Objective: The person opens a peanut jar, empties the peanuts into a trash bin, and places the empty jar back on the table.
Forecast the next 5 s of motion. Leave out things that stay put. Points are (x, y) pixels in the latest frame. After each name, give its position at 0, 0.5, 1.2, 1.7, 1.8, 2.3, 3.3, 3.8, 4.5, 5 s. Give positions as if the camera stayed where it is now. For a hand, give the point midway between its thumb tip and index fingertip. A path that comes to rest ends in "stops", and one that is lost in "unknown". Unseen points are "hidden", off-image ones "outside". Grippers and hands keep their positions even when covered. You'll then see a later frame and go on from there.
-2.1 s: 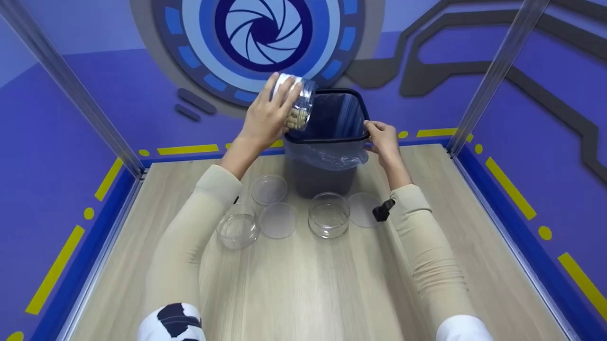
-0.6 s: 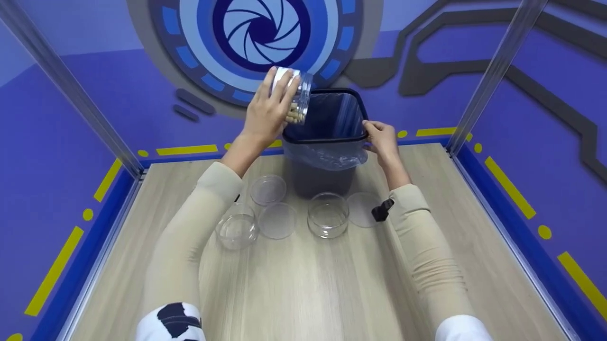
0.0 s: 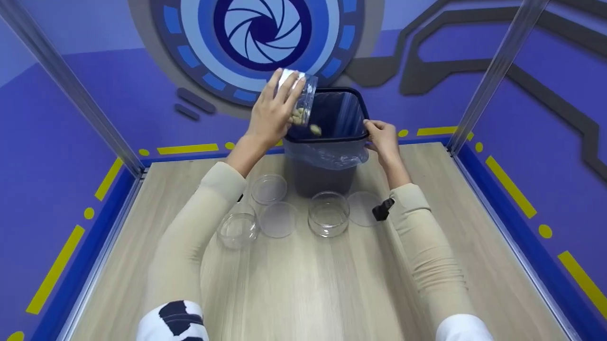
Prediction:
clear plastic jar: (297, 97) (296, 100) (297, 98) (299, 98) (299, 97) (296, 93) (295, 99) (264, 102) (211, 171) (199, 187)
left hand: (297, 95) (299, 100) (302, 99) (302, 98) (302, 98) (301, 95) (297, 101) (263, 112) (214, 179) (203, 195)

